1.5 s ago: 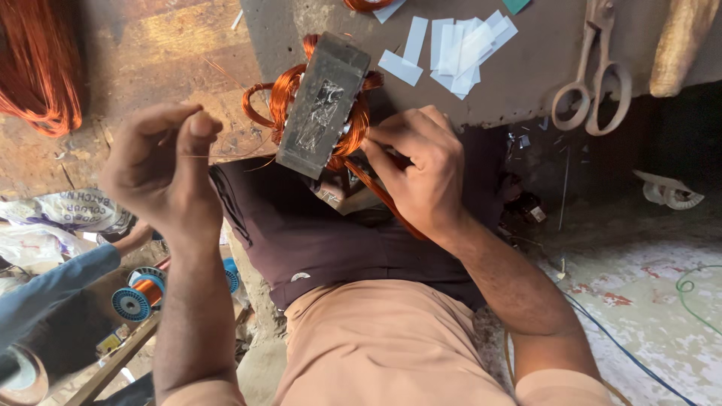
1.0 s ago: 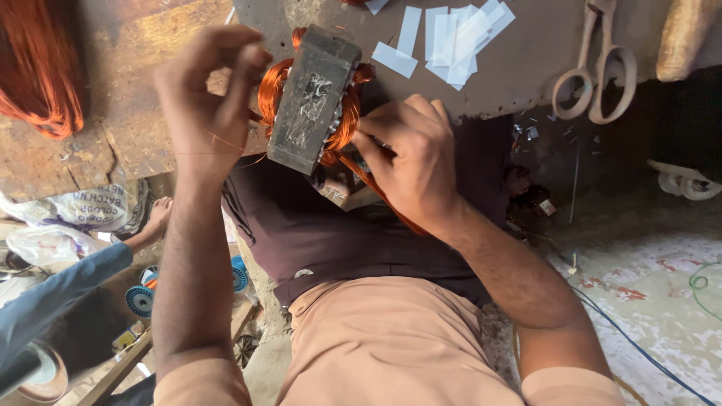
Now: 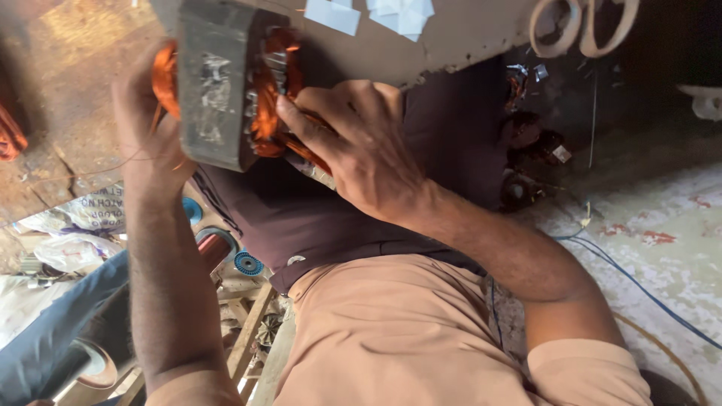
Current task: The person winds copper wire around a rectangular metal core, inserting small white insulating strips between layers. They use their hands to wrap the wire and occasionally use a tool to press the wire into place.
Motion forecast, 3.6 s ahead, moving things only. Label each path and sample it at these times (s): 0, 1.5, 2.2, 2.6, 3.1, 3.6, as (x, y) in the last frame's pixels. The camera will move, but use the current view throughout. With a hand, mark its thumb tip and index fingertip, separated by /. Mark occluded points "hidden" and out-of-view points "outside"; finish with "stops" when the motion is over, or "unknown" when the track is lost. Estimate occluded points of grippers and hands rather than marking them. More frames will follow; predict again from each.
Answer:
metal stator core with copper windings: (220, 86) (182, 61) (236, 107) (236, 100) (239, 101) (200, 124)
looped copper wire coil: (307, 151) (372, 136) (405, 119) (405, 113) (395, 110) (398, 121)
left hand: (204, 77)/(209, 68) (167, 39)/outside (188, 72)/(169, 14) (286, 63)/(252, 8) (236, 66)/(250, 26) (220, 108)/(221, 23)
right hand: (300, 149)/(281, 103) (477, 193)/(461, 185) (519, 141)/(528, 133) (502, 148)/(511, 138) (505, 145)/(513, 127) (518, 159)/(523, 147)

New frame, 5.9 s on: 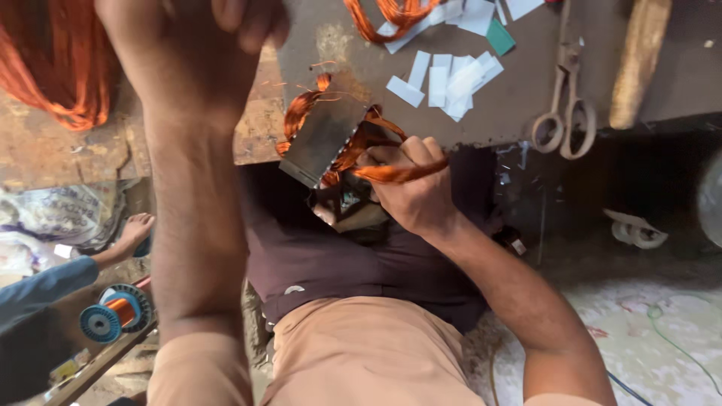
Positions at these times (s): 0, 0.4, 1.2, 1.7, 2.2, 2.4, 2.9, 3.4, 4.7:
metal stator core with copper windings: (325, 138) (332, 124) (332, 120) (327, 120) (328, 123) (328, 126) (328, 129) (322, 124) (319, 124)
looped copper wire coil: (397, 169) (398, 172) (396, 146) (389, 140) (389, 136) (389, 136) (390, 130) (387, 129) (386, 118)
right hand: (367, 171)/(360, 153) (369, 152)/(367, 150) (366, 148)/(375, 145) (362, 150)/(369, 143) (359, 151)/(370, 146) (359, 150)/(370, 146) (375, 138)/(384, 136) (361, 128)/(376, 118) (377, 140)/(380, 117)

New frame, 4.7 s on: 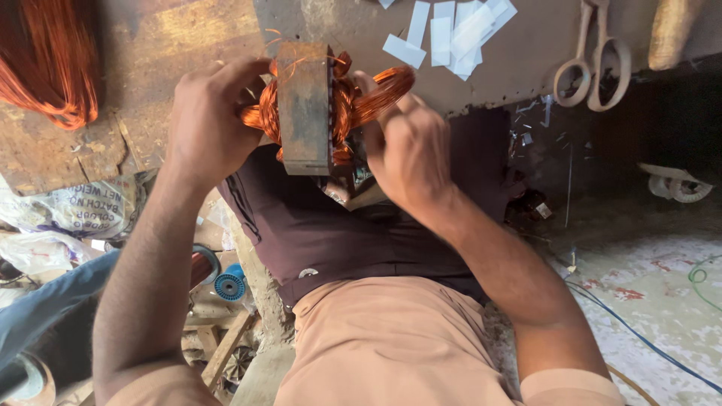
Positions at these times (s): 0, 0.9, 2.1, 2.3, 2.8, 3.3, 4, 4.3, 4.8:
metal stator core with copper windings: (305, 108) (312, 98) (313, 91) (315, 97) (311, 94) (312, 98) (306, 101) (310, 97) (297, 91)
looped copper wire coil: (378, 96) (372, 108) (361, 159) (378, 147) (355, 158) (357, 168) (354, 167) (357, 159) (356, 161)
left hand: (256, 117)/(272, 66) (250, 87)/(246, 45) (266, 109)/(294, 86) (271, 111)/(290, 88) (268, 115)/(293, 95) (291, 108)/(299, 103) (289, 107)/(304, 83) (271, 102)/(293, 81) (297, 88)/(305, 50)
right hand: (370, 120)/(371, 95) (381, 106)/(390, 88) (369, 129)/(373, 123) (402, 130)/(401, 116) (366, 129)/(359, 117) (360, 122)/(355, 108) (356, 123)/(359, 122) (356, 115)/(360, 116) (355, 116)/(356, 109)

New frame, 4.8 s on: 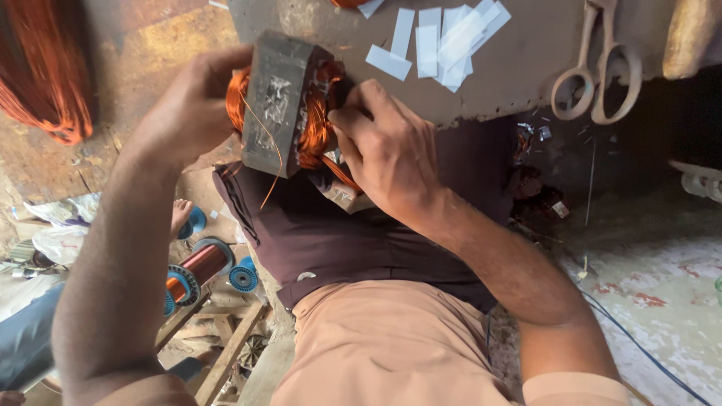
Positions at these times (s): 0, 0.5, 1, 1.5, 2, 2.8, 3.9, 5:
metal stator core with copper windings: (280, 104) (287, 109) (297, 101) (266, 119) (272, 115) (263, 111) (268, 118) (276, 112)
looped copper wire coil: (342, 174) (359, 164) (356, 174) (313, 171) (358, 125) (359, 112) (335, 98) (341, 89)
left hand: (280, 100)/(289, 59) (265, 114)/(288, 68) (257, 111)/(282, 64) (260, 96)/(259, 54) (257, 82)/(249, 31) (271, 81)/(266, 37) (275, 80)/(262, 46) (277, 101)/(259, 51)
right hand: (339, 127)/(340, 121) (377, 148)/(374, 139) (386, 152)/(345, 129) (315, 95)/(247, 58) (404, 163)/(403, 127) (410, 182)/(392, 145) (331, 148)/(317, 137) (342, 136)/(327, 126)

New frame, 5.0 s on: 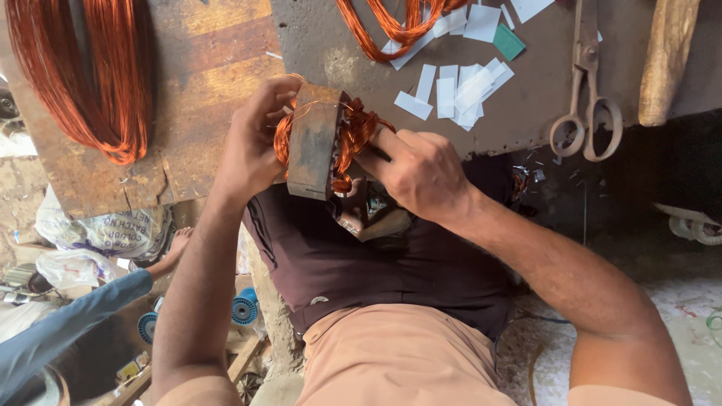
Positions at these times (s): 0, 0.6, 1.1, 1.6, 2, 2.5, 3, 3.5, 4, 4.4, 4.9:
looped copper wire coil: (372, 124) (373, 124) (370, 122) (362, 124) (357, 124) (358, 124) (352, 119) (350, 118) (347, 118) (348, 108) (358, 119)
left hand: (315, 132)/(304, 90) (291, 149)/(295, 136) (335, 147)/(341, 130) (322, 145)/(330, 129) (322, 144)/(328, 132) (312, 138)/(317, 127) (307, 144)/(312, 121) (298, 141)/(301, 115) (297, 141)/(293, 110) (302, 144)/(305, 121) (322, 144)/(317, 89)
right hand: (372, 163)/(359, 155) (370, 161)/(356, 150) (365, 164)/(358, 153) (360, 155)/(358, 144) (362, 156)/(361, 152) (352, 153)/(358, 141) (353, 153)/(354, 140) (352, 150)/(353, 141) (348, 148)/(350, 140) (353, 142)/(356, 131) (357, 155)/(352, 147)

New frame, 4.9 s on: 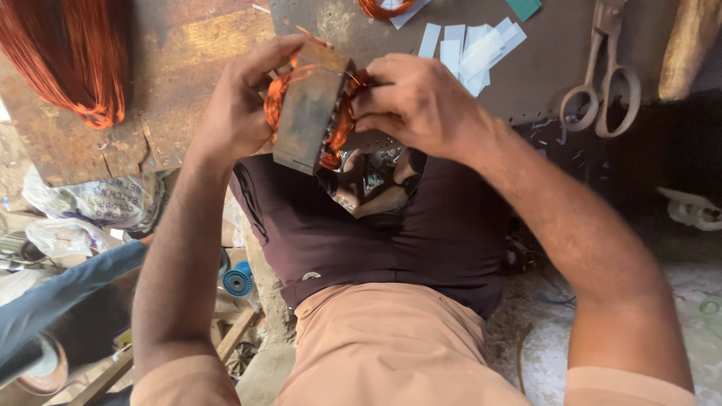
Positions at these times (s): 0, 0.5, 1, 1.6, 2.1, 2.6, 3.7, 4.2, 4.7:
small white insulating strip: hidden hidden (415, 148) (393, 216) hidden hidden hidden hidden hidden
left hand: (318, 108)/(314, 44) (316, 108)/(318, 46) (277, 186)/(263, 175) (385, 224)/(384, 206) (193, 128)/(198, 127) (255, 119)/(256, 118) (314, 93)/(310, 56) (312, 95)/(311, 72) (301, 88)/(301, 87)
right hand: (355, 122)/(350, 113) (435, 120)/(437, 96) (429, 157)/(434, 145) (397, 218)/(403, 206) (368, 127)/(371, 119) (366, 124)/(362, 112) (362, 117)/(369, 110) (362, 116)/(368, 108) (370, 120)/(349, 103)

